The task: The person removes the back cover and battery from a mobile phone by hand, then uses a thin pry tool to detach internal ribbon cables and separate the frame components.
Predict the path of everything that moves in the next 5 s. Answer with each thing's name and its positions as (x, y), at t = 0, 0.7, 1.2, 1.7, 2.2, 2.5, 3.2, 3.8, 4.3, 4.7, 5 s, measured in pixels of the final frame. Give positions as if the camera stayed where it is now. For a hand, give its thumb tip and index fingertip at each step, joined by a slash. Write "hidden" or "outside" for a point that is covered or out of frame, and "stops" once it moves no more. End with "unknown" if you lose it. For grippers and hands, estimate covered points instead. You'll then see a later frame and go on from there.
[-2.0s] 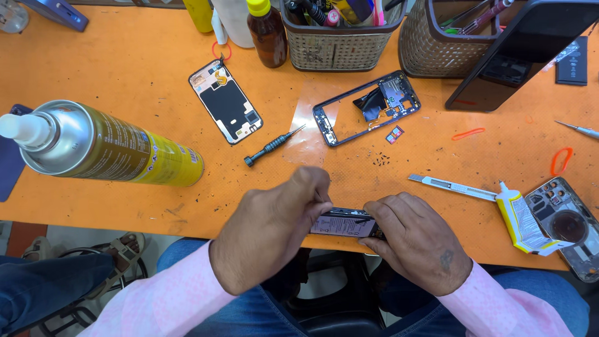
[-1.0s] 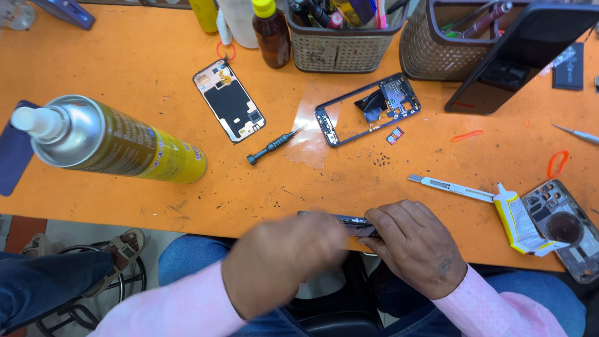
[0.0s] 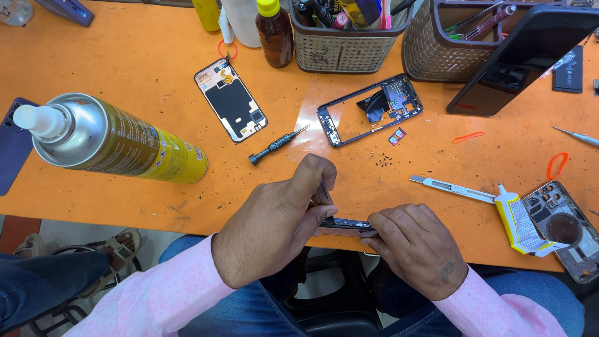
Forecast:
opened black phone with exposed battery: (346, 227) (364, 230) (354, 227) (356, 221) (358, 214) (357, 213) (347, 213) stops
thin flat metal pry tool: (324, 195) hidden hidden hidden hidden hidden (325, 216) hidden hidden hidden hidden
left hand: (332, 211)/(325, 181) (333, 242)/(352, 214) (365, 199)/(342, 194) (377, 213)/(344, 206) (366, 192)/(340, 193) (364, 195)/(340, 193) (305, 241)/(304, 214) (308, 231)/(304, 221) (301, 217)/(302, 215) (312, 221)/(305, 212) (308, 214)/(304, 210)
right hand: (373, 245)/(374, 218) (367, 241)/(373, 218) (359, 242)/(358, 204) (366, 220)/(364, 200) (363, 222)/(364, 204) (364, 223)/(365, 205) (365, 222)/(360, 202) (362, 222)/(361, 208) stops

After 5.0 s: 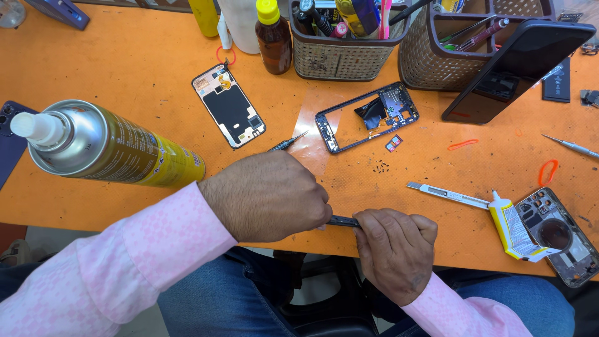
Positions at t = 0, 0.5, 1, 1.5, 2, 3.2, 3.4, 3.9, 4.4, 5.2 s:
opened black phone with exposed battery: (345, 221) (345, 216) (352, 220) (352, 219) (352, 218) (351, 215) (350, 214) (362, 205) (371, 203) (377, 207)
thin flat metal pry tool: hidden hidden hidden hidden hidden (288, 209) (307, 190) (338, 153) (344, 144) (314, 160)
yellow aerosol spray can: (120, 148) (120, 148) (120, 148) (120, 148) (120, 148) (120, 148) (120, 148) (149, 178) (319, 274) (345, 249)
left hand: (307, 221)/(302, 217) (313, 224)/(310, 208) (327, 220)/(313, 216) (331, 221)/(315, 211) (316, 218)/(314, 214) (239, 217)/(174, 183) (144, 185)/(28, 180) (182, 163)/(84, 160) (324, 260)/(308, 180) (373, 243)/(356, 187)
right hand: (358, 227)/(361, 214) (358, 229)/(359, 203) (349, 231)/(376, 212) (349, 232)/(376, 214) (352, 231)/(379, 208) (354, 226)/(382, 204) (351, 231)/(382, 202) (358, 226)/(395, 196) (371, 222)/(410, 196) (377, 230)/(412, 202)

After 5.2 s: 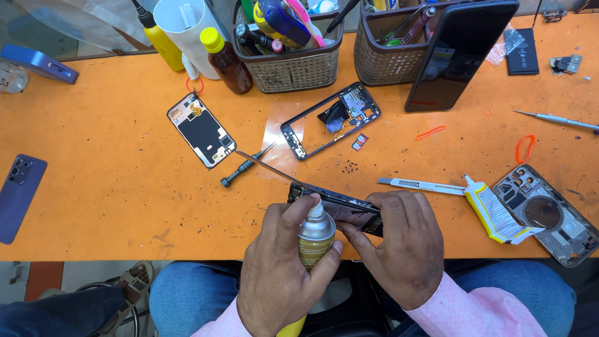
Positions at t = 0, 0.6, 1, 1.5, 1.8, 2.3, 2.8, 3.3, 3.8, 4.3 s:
opened black phone with exposed battery: (343, 210) (343, 212) (341, 212) (332, 211) (329, 212) (326, 213) (319, 214) (321, 221) stops
thin flat metal pry tool: (276, 171) (273, 174) (271, 175) (283, 170) (283, 178) (267, 195) (234, 228) (232, 222) (237, 218) (237, 216)
yellow aerosol spray can: (311, 255) (314, 258) (318, 258) (202, 258) (81, 219) (91, 200) stops
left hand: (337, 246)/(310, 193) (338, 251)/(314, 196) (341, 253)/(317, 197) (224, 247)/(120, 230) (95, 207)/outside (161, 209)/(100, 208) (291, 220)/(283, 210) (304, 224)/(288, 220) (303, 227)/(287, 225) (301, 230)/(290, 225)
right hand: (346, 232)/(374, 200) (345, 233)/(371, 202) (347, 234)/(371, 203) (340, 227)/(368, 202) (336, 228)/(362, 200) (336, 229)/(357, 198) (335, 225)/(339, 202) (335, 226)/(338, 210) stops

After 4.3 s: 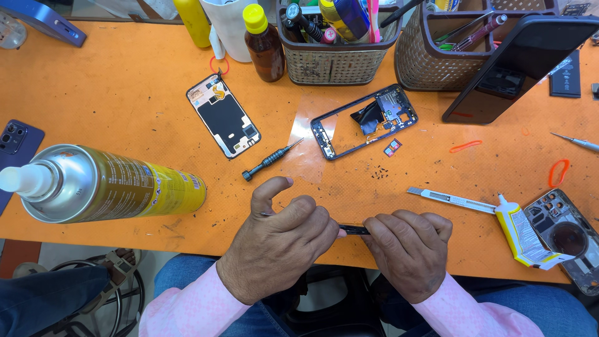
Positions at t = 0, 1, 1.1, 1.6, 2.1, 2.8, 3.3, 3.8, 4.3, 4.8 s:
opened black phone with exposed battery: (353, 229) (352, 230) (352, 230) (353, 231) (353, 232) (349, 222) (350, 223) (359, 220) (357, 217) (355, 215)
thin flat metal pry tool: (268, 215) (269, 213) (269, 213) (269, 212) (271, 213) (264, 235) (253, 231) (290, 247) (346, 223) (349, 246)
left hand: (336, 236)/(323, 229) (334, 239)/(331, 226) (333, 239)/(332, 227) (334, 239)/(331, 228) (325, 241)/(329, 229) (316, 231)/(318, 222) (320, 234)/(325, 218) (335, 238)/(335, 221) (358, 241)/(351, 223) (389, 287)/(411, 310)
right hand: (362, 235)/(369, 219) (363, 236)/(369, 221) (363, 236)/(369, 221) (364, 236)/(370, 222) (363, 235)/(369, 222) (361, 233)/(371, 213) (362, 234)/(371, 212) (366, 230)/(373, 208) (374, 228)/(375, 206) (369, 229)/(374, 201)

